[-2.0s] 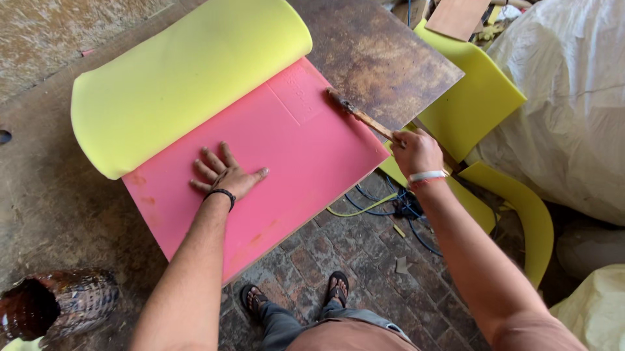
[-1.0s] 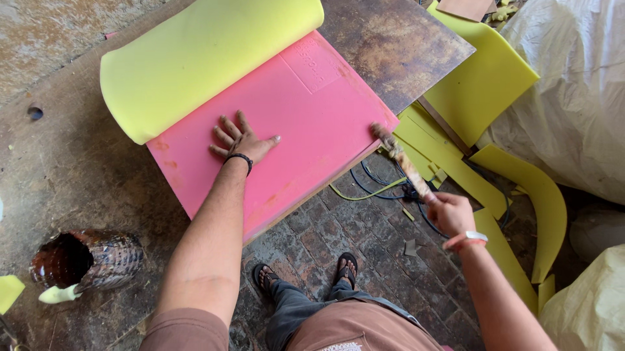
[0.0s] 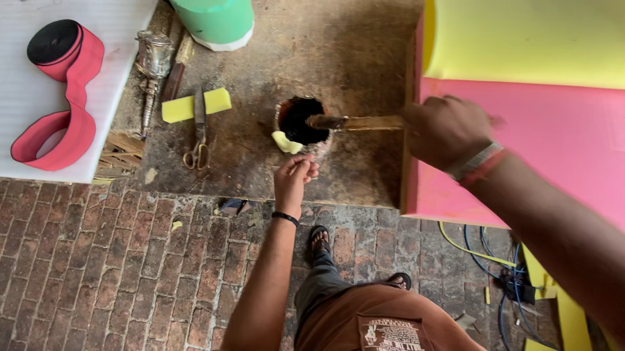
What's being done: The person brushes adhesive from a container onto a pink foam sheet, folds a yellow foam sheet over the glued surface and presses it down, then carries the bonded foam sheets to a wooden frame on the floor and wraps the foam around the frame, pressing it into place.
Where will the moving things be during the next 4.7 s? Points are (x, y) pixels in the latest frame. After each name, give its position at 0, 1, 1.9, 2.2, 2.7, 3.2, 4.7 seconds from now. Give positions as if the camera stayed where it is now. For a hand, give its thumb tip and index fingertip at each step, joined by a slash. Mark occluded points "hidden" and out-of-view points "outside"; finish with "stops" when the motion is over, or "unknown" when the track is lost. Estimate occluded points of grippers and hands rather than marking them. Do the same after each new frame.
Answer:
wooden glue stick: (361, 123) (351, 142) (355, 150) (488, 186) (521, 253) (489, 242) (526, 146)
left hand: (306, 160)/(312, 157) (285, 140)/(291, 137) (281, 143)/(286, 139) (309, 141)/(315, 139) (367, 146)/(374, 144) (406, 155)/(413, 154) (410, 148)/(418, 146)
right hand: (414, 128)/(418, 129) (387, 172)/(388, 165) (382, 191)/(371, 196) (501, 236)/(497, 228) (539, 304)/(541, 298) (539, 300)/(539, 301) (574, 184)/(591, 166)

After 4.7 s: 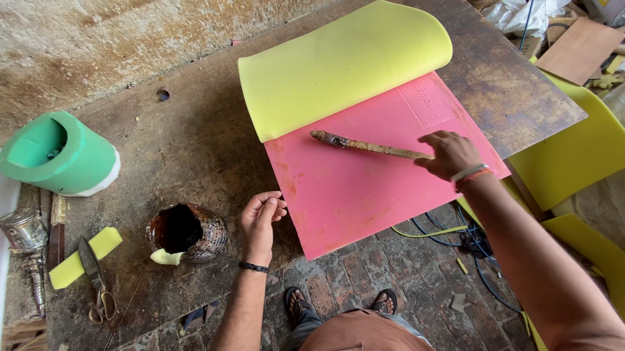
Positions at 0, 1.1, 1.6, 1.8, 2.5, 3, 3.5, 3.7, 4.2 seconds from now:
wooden glue stick: (371, 147) (351, 207) (184, 215) (185, 214) (226, 223) (217, 232) (281, 187) (390, 156) (464, 110)
left hand: (271, 200)/(278, 195) (228, 221)/(233, 215) (165, 259)/(164, 254) (163, 267)/(165, 263) (155, 246)/(157, 242) (151, 253)/(151, 248) (174, 246)/(175, 242) (198, 233)/(200, 228) (286, 203)/(291, 200)
right hand: (416, 160)/(421, 141) (395, 234)/(396, 236) (208, 206)/(206, 200) (209, 203)/(201, 199) (267, 245)/(269, 235) (256, 259)/(256, 255) (308, 235)/(301, 231) (408, 206)/(407, 199) (472, 140)/(474, 135)

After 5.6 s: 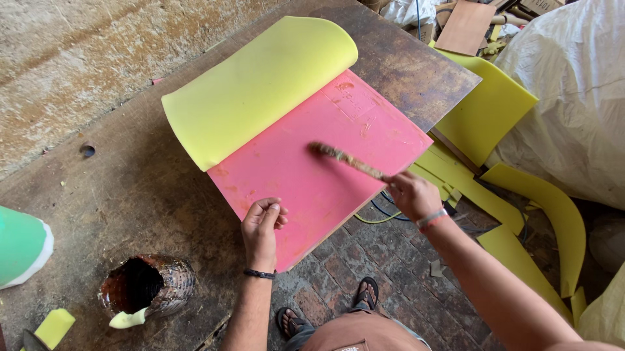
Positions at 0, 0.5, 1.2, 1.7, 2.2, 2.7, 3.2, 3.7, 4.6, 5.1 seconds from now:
wooden glue stick: (353, 163) (390, 193) (325, 187) (371, 172) (329, 123) (269, 168) (366, 180) (406, 135) (422, 169) (279, 202)
left hand: (274, 206)/(279, 203) (254, 215)/(259, 211) (238, 218)/(243, 214) (253, 208)/(257, 205) (223, 224)/(227, 220) (221, 220)/(225, 216) (230, 219)/(233, 215) (249, 213)/(253, 210) (261, 219)/(265, 215) (212, 236)/(216, 231)
right hand: (398, 178)/(396, 174) (429, 214)/(428, 220) (369, 204)/(365, 200) (409, 205)/(404, 198) (361, 144)/(359, 142) (301, 179)/(304, 173) (396, 209)/(394, 207) (422, 159)/(425, 180) (439, 196)/(443, 212) (325, 227)/(321, 216)

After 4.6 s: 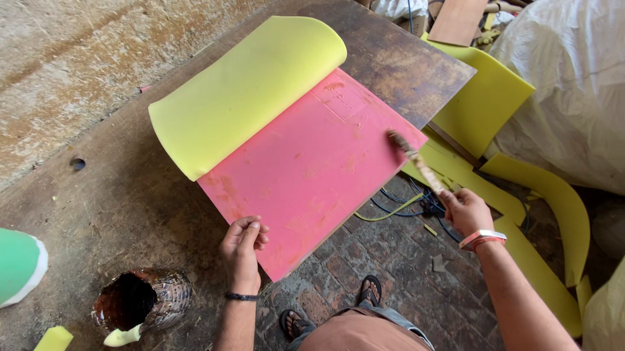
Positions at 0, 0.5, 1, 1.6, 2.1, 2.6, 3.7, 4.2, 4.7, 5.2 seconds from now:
wooden glue stick: (418, 164) (273, 205) (128, 281) stops
large yellow foam sheet: (246, 95) (246, 95) (246, 95) (246, 95) (248, 84) (218, 87) (298, 162) (295, 149) (299, 154) (298, 164)
left hand: (254, 225)/(258, 220) (205, 245)/(209, 240) (108, 348)/(128, 335) (117, 215)/(127, 209) (180, 125)/(173, 124) (122, 151)/(134, 152) (221, 323)/(219, 307) (291, 108)/(265, 102) (323, 108)/(318, 99) (369, 147)/(359, 130)
right hand: (436, 191)/(441, 207) (320, 229)/(316, 218) (131, 280)/(147, 266) (303, 197)/(304, 191) (369, 133)/(370, 128) (355, 82)/(353, 76) (392, 126)/(378, 104) (393, 158)/(378, 152) (394, 165)/(375, 158) (411, 190)/(387, 182)

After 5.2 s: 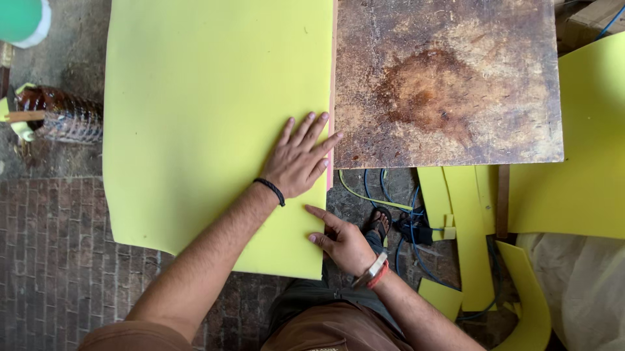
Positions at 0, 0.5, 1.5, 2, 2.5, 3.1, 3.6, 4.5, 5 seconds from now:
large yellow foam sheet: (217, 122) (244, 96) (298, 83) (309, 80) (316, 85) (330, 89) (299, 88) stops
left hand: (327, 159)/(339, 132) (317, 186)/(303, 150) (148, 182)/(146, 184) (147, 196)/(138, 190) (126, 205)/(117, 198) (150, 204)/(144, 200) (176, 190)/(157, 170) (219, 51)/(201, 16) outside
right hand: (309, 238)/(307, 208) (348, 128)/(352, 108) (206, 157)/(203, 114) (170, 94)/(167, 48) (148, 79)/(138, 49) (159, 132)/(147, 100) (193, 169)/(202, 129) (287, 47)/outside outside

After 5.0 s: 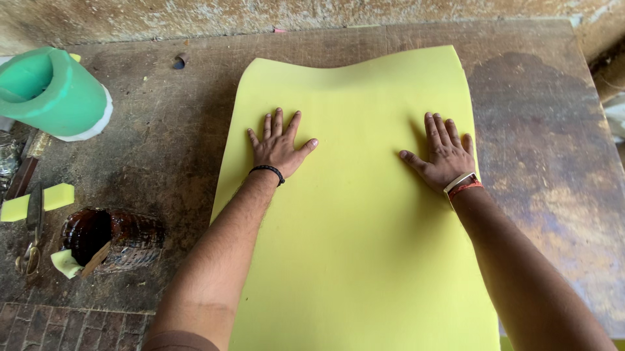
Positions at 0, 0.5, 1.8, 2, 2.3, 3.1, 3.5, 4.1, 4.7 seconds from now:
left hand: (315, 143)/(296, 112) (310, 125)/(289, 101) (362, 334)/(353, 293) (363, 336)/(365, 303) (361, 339)/(369, 308) (266, 305)/(249, 268) (316, 293)/(283, 252) (281, 288)/(263, 262) (265, 284)/(243, 264)
right hand: (401, 155)/(431, 114) (396, 124)/(418, 89) (379, 326)/(395, 290) (372, 336)/(390, 303) (372, 332)/(391, 299) (383, 346)/(423, 306) (439, 299)/(493, 276) (273, 294)/(265, 253) (260, 282)/(249, 245)

